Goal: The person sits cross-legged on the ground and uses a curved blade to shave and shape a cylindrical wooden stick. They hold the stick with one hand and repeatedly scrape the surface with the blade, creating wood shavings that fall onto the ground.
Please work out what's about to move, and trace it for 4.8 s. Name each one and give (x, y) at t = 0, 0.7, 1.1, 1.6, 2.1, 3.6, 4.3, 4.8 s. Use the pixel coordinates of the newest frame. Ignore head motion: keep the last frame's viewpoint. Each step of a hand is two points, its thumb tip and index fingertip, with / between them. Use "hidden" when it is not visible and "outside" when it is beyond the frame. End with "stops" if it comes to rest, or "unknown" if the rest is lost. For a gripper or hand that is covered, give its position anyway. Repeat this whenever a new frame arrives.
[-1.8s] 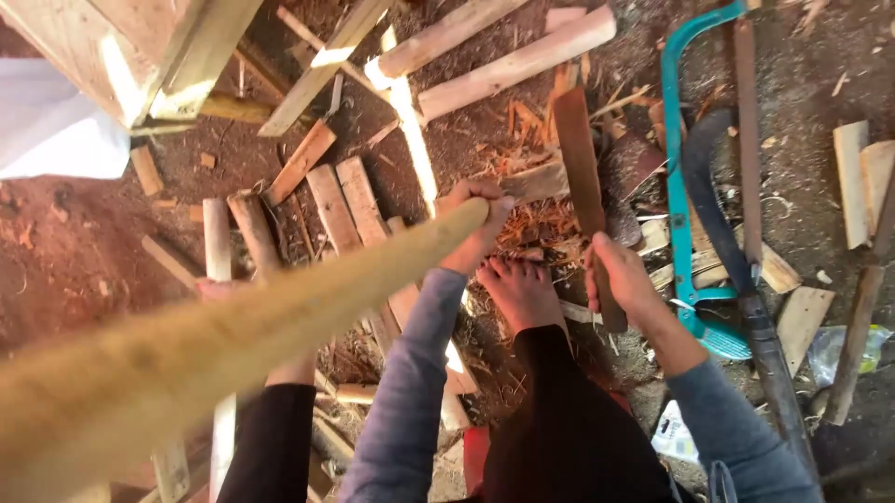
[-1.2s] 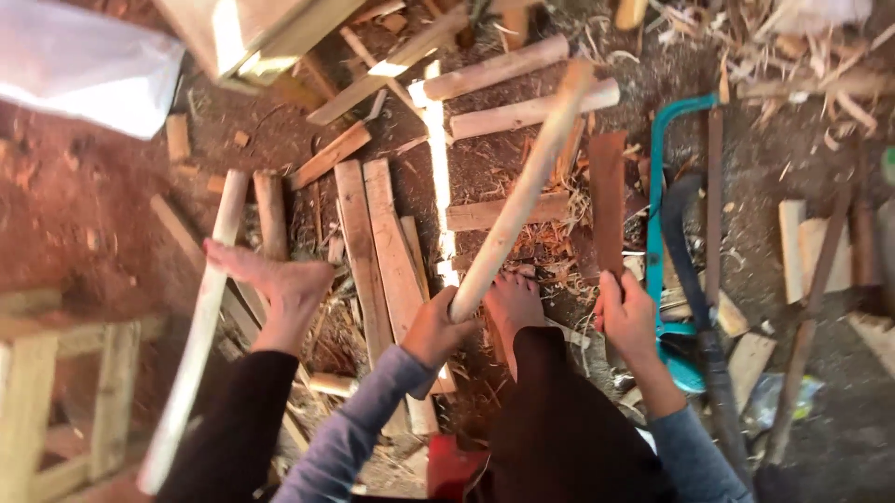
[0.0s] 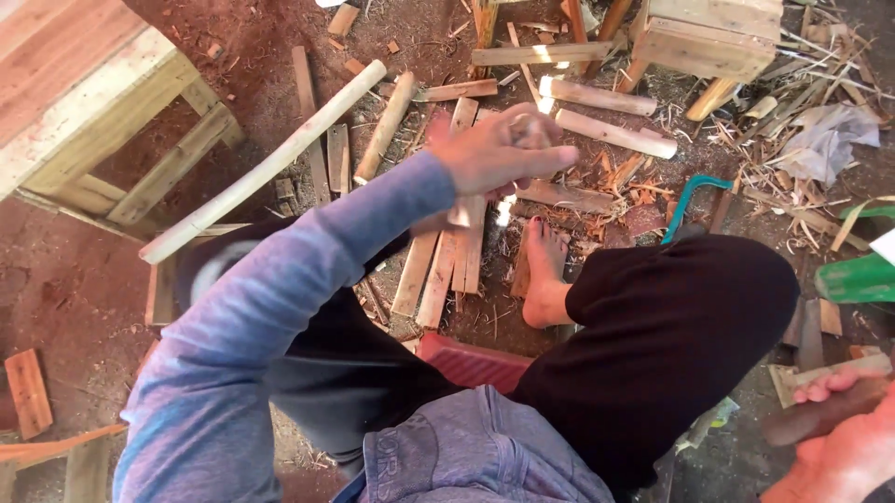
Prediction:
peeled wooden stick: (515, 144) (605, 141) (602, 112) (659, 37) outside outside outside outside
rusty flat-bladed knife: (836, 409) outside (887, 393) (676, 192) (640, 195) (581, 151) (585, 157) (596, 176)
left hand: (576, 158)/(560, 149) (646, 177)/(608, 169) (654, 128)/(624, 119) (681, 9)/(652, 20) outside outside outside outside
right hand: (894, 378)/(843, 388) outside/(879, 501) outside/(839, 405) (679, 203)/(685, 186) (648, 203)/(645, 191) (581, 183)/(581, 161) (580, 196)/(590, 167) (597, 192)/(590, 191)

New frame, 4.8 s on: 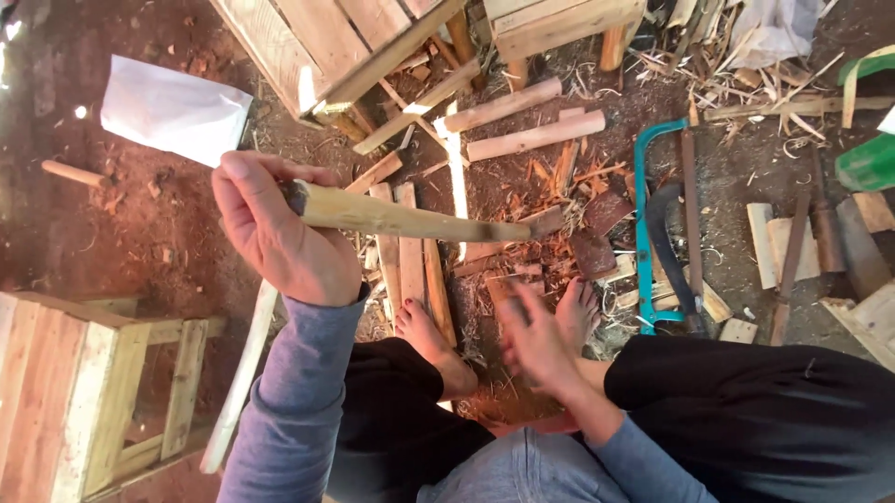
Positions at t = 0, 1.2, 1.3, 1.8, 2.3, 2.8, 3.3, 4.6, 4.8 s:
peeled wooden stick: (406, 221) (406, 211) (406, 206) (413, 212) (409, 226) (386, 227) (397, 234) (415, 202) (418, 204)
rusty flat-bladed knife: (501, 272) (520, 277) (462, 275) (419, 250) (512, 268) (453, 247) (514, 284) (517, 257) (478, 241)
left hand: (232, 167)/(279, 183) (228, 156)/(271, 157) (228, 154)/(267, 146) (232, 162)/(298, 179) (228, 163)/(283, 186) (195, 182)/(260, 203) (242, 195)/(298, 228) (281, 173)/(334, 210) (288, 177)/(341, 214)
right hand: (503, 303)/(507, 280) (520, 301)/(525, 282) (478, 325)/(477, 285) (473, 356)/(463, 300) (517, 300)/(519, 279) (485, 320)/(485, 277) (514, 302)/(513, 287) (519, 275)/(518, 261) (501, 295)/(500, 260)

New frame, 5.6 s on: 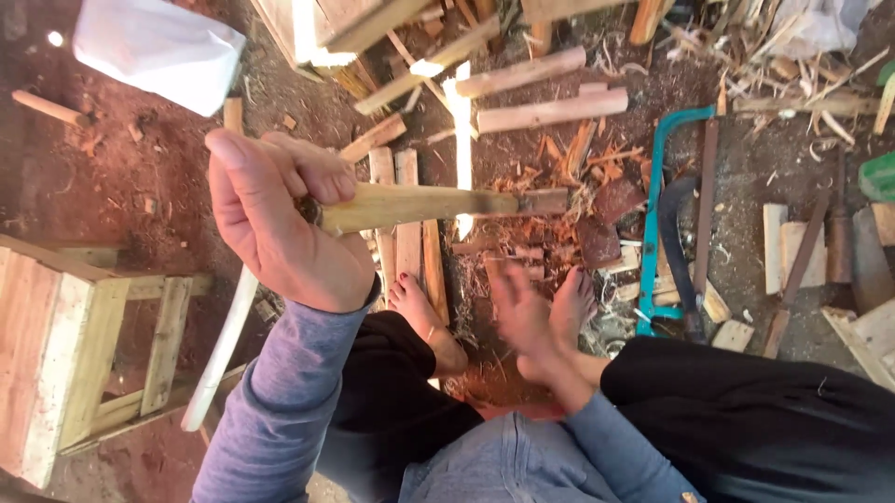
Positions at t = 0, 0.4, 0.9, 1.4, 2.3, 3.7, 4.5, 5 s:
peeled wooden stick: (406, 204) (409, 201) (413, 208) (413, 227) (412, 219) (421, 213) (435, 203) (431, 204)
rusty flat-bladed knife: (487, 247) (519, 255) (506, 253) (473, 253) (442, 253) (525, 263) (530, 261) (536, 264)
left hand: (221, 153)/(297, 194) (229, 140)/(295, 181) (241, 138)/(305, 176) (227, 166)/(291, 183) (192, 158)/(279, 172) (211, 158)/(289, 188) (203, 133)/(297, 156) (249, 135)/(280, 157)
right hand: (497, 273)/(491, 268) (521, 279)/(521, 269) (510, 280)/(500, 276) (485, 301)/(481, 283) (472, 324)/(470, 274) (525, 284)/(522, 288) (527, 281)/(535, 274) (530, 280)/(530, 309)

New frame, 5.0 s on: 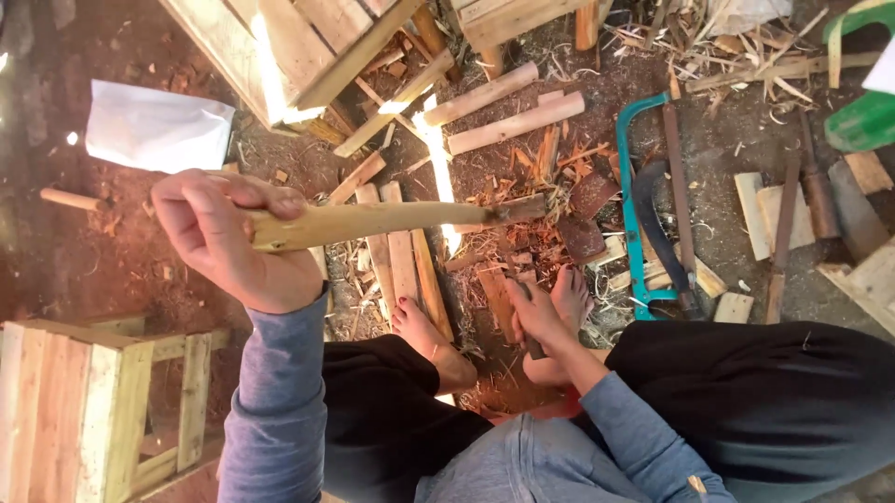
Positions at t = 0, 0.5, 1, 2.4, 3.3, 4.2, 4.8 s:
peeled wooden stick: (364, 221) (372, 213) (343, 215) (339, 217) (340, 239) (336, 223) (359, 206)
rusty flat-bladed knife: (510, 265) (514, 262) (473, 261) (479, 254) (437, 252) (481, 249) (480, 229)
left hand: (191, 187)/(224, 201) (181, 181)/(229, 208) (121, 197)/(187, 207) (123, 183)/(190, 194) (146, 210)/(206, 225) (153, 192)/(222, 219) (162, 203)/(226, 212)
right hand: (507, 281)/(511, 309) (514, 281)/(517, 282) (480, 294)/(482, 307) (483, 288)/(496, 308) (464, 308)/(465, 295) (484, 274)/(489, 304) (486, 272)/(492, 296)

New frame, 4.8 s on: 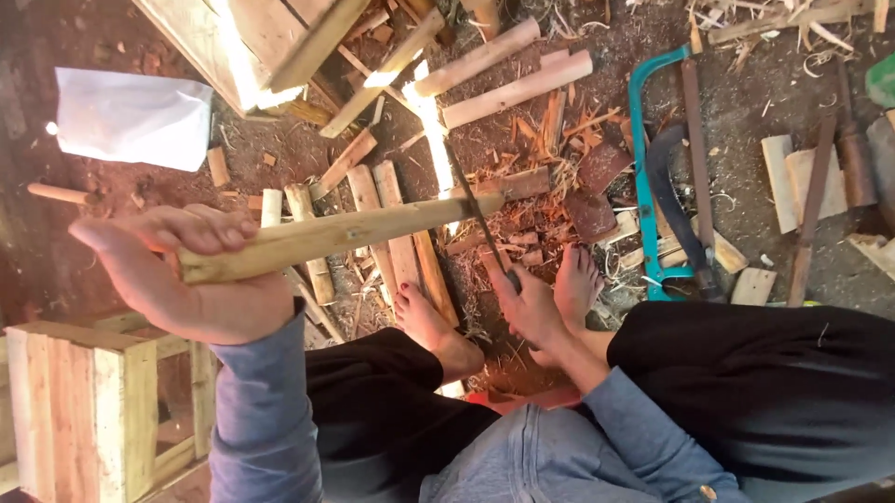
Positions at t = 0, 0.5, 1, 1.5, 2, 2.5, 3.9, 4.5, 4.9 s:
peeled wooden stick: (338, 232) (342, 224) (341, 234) (344, 235) (341, 246) (345, 249) (337, 231) (329, 233) (329, 239)
rusty flat-bladed knife: (482, 224) (474, 221) (494, 231) (493, 230) (498, 233) (495, 232) (473, 252) (504, 254) (438, 259)
left hand: (95, 260)/(182, 253) (79, 242)/(176, 244) (99, 258)/(189, 253) (101, 257)/(194, 256) (98, 263)/(188, 264) (113, 264)/(196, 270) (97, 221)/(170, 237) (109, 200)/(180, 216) (100, 195)/(177, 223)
right hand: (491, 271)/(498, 294) (487, 271)/(487, 282) (500, 254)/(499, 295) (500, 246)/(496, 284) (506, 248)/(499, 288) (497, 265)/(492, 265) (480, 285)/(479, 272) (503, 275)/(503, 306) (458, 302)/(469, 324)

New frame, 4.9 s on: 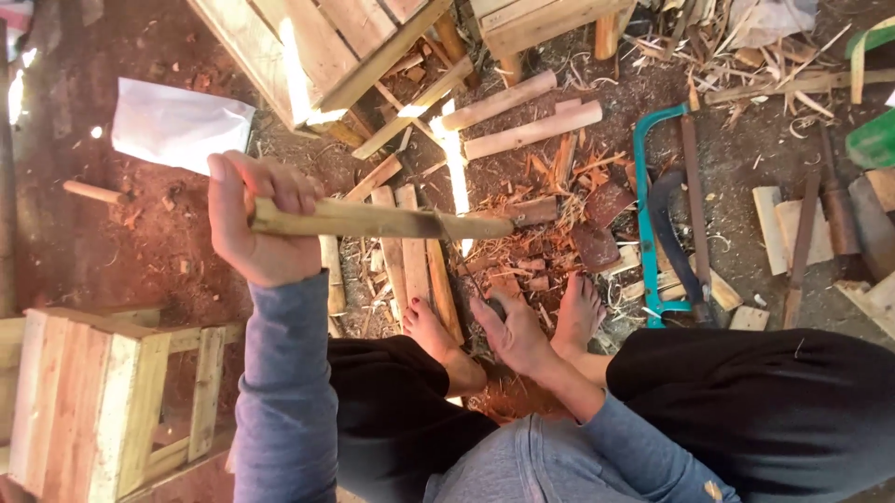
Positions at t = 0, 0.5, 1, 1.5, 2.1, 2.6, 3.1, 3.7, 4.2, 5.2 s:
peeled wooden stick: (379, 221) (386, 239) (376, 245) (375, 247) (377, 252) (381, 252) (385, 248) (393, 239) (392, 243) (388, 253)
rusty flat-bladed knife: (459, 261) (419, 258) (454, 258) (455, 250) (437, 277) (458, 270) (425, 250) (471, 267) (449, 276) (401, 265)
left hand: (212, 162)/(261, 194) (220, 194)/(274, 214) (216, 197)/(273, 223) (219, 212)/(280, 223) (219, 221)/(282, 233) (218, 223)/(277, 234) (238, 219)/(297, 237) (235, 207)/(272, 229) (239, 207)/(286, 226) (240, 204)/(290, 213)
right hand: (474, 301)/(482, 324) (454, 332)/(476, 340) (474, 317)/(492, 341) (482, 311)/(496, 316) (456, 320)/(471, 328) (466, 289)/(470, 319) (467, 327)/(482, 322) (485, 315)/(492, 295) (471, 325)/(480, 335) (444, 348)/(452, 359)

